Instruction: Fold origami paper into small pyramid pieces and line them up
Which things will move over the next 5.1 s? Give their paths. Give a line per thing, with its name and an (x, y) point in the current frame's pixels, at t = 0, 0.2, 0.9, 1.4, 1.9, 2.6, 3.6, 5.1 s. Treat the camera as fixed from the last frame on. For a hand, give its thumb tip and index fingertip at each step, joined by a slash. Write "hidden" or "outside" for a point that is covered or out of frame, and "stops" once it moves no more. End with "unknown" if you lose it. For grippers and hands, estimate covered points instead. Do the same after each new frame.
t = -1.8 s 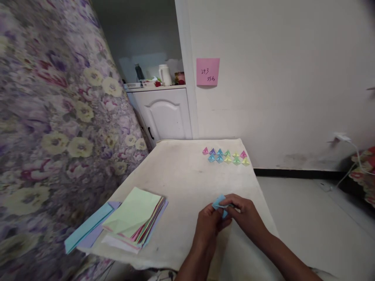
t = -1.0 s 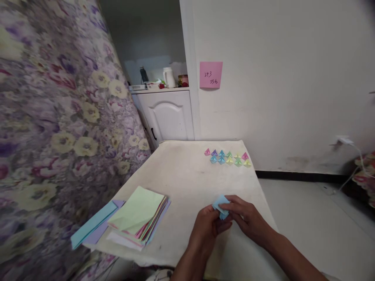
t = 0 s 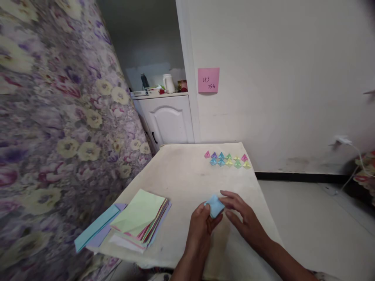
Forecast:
light blue folded origami paper: (215, 206) (216, 206) (218, 207) (220, 206) (226, 210) (225, 213) (222, 209) (221, 205)
left hand: (212, 203)/(215, 201) (213, 203)/(218, 203) (222, 211)/(221, 214) (222, 207)/(223, 209) (228, 214)/(227, 215) (226, 215)/(222, 206) (220, 203)/(223, 211) (222, 207)/(223, 208)
right hand: (228, 211)/(220, 202) (225, 204)/(224, 206) (222, 210)/(227, 214) (224, 207)/(227, 208) (226, 202)/(230, 207) (225, 208)/(227, 209) (226, 204)/(226, 206) (224, 205)/(227, 204)

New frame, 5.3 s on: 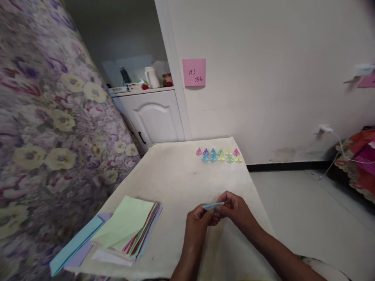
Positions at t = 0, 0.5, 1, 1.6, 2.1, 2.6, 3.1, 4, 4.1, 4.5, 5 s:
light blue folded origami paper: (213, 206) (214, 206) (213, 207) (212, 209) (215, 204) (216, 205) (218, 204) (219, 216) (219, 216) (218, 213) (215, 207)
left hand: (216, 210)/(218, 210) (215, 209)/(217, 210) (214, 210)/(218, 210) (215, 213)/(219, 206) (212, 206)/(216, 202) (215, 207)/(213, 207) (219, 209)/(218, 212) (216, 208)/(220, 220) (219, 211)/(221, 223) (221, 211)/(221, 217) (218, 210)/(218, 214)
right hand: (216, 207)/(220, 206) (218, 210)/(219, 206) (223, 209)/(217, 207) (219, 213)/(215, 211) (219, 209)/(215, 210) (218, 206)/(215, 203) (218, 206)/(217, 196) (217, 207)/(218, 203) (216, 208)/(218, 204) (218, 205)/(219, 204) (219, 211)/(219, 209)

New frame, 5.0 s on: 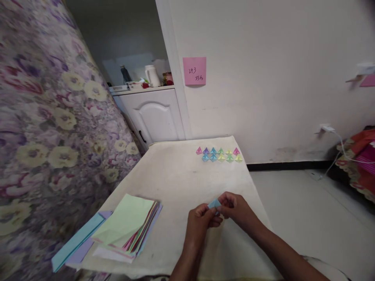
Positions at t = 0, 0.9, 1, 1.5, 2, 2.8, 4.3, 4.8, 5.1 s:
left hand: (218, 208)/(218, 212) (219, 209)/(220, 212) (219, 208)/(219, 212) (216, 210)/(217, 212) (208, 206)/(213, 209) (216, 210)/(216, 210) (217, 212)/(214, 212) (212, 214)/(214, 209) (211, 214)/(209, 204)
right hand: (219, 209)/(219, 207) (218, 206)/(219, 205) (218, 206)/(219, 206) (217, 209)/(218, 215) (217, 212)/(209, 215) (217, 204)/(216, 201) (216, 207)/(217, 210) (217, 213)/(211, 212) (216, 213)/(214, 214)

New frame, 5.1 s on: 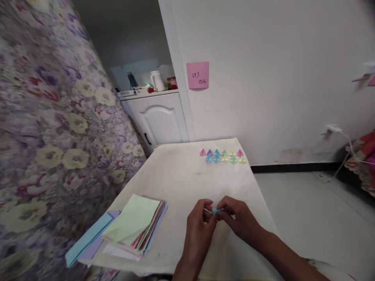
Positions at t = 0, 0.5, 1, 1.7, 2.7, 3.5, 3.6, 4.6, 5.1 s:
left hand: (216, 214)/(214, 204) (215, 214)/(217, 209) (214, 211)/(214, 211) (213, 212)/(214, 213) (210, 213)/(209, 215) (206, 214)/(207, 213) (206, 214)/(207, 213) (209, 212)/(210, 207) (210, 216)/(211, 205)

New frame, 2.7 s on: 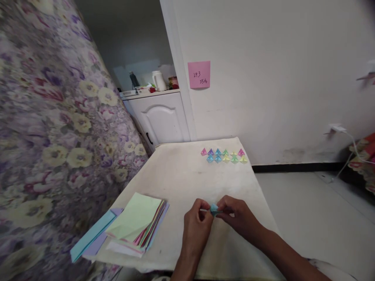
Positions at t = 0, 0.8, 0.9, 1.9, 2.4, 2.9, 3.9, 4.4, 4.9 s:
left hand: (211, 211)/(210, 213) (207, 212)/(208, 211) (207, 212)/(208, 211) (210, 210)/(211, 205) (211, 214)/(212, 204) (213, 207)/(212, 205) (215, 215)/(217, 212) (214, 213)/(218, 211) (216, 210)/(221, 213)
right hand: (218, 215)/(219, 214) (218, 216)/(218, 215) (218, 216)/(218, 215) (220, 214)/(220, 214) (222, 214)/(222, 215) (222, 212)/(221, 217) (222, 208)/(215, 209) (223, 217)/(213, 205) (225, 209)/(215, 199)

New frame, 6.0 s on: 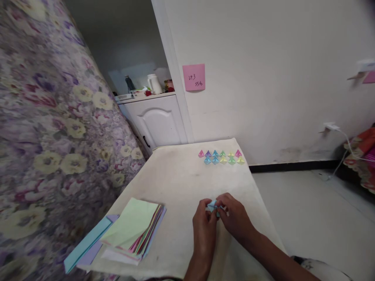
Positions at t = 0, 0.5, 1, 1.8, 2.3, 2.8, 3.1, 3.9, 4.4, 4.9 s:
light blue folded origami paper: (213, 206) (213, 207) (213, 210) (212, 212) (211, 212) (211, 213) (212, 213) (214, 216) (214, 218) (216, 222)
left hand: (215, 210)/(215, 204) (214, 211)/(216, 205) (212, 212)/(216, 209) (208, 215)/(212, 209) (210, 215)/(212, 209) (211, 216)/(213, 209) (210, 215)/(214, 211) (211, 216)/(214, 219) (210, 220)/(215, 218) (206, 215)/(209, 221)
right hand: (223, 209)/(218, 209) (221, 209)/(217, 214) (221, 210)/(219, 213) (222, 211)/(219, 215) (219, 213)/(217, 218) (219, 215)/(216, 216) (219, 215)/(216, 216) (219, 215)/(216, 218) (218, 215)/(215, 217) (220, 216)/(218, 220)

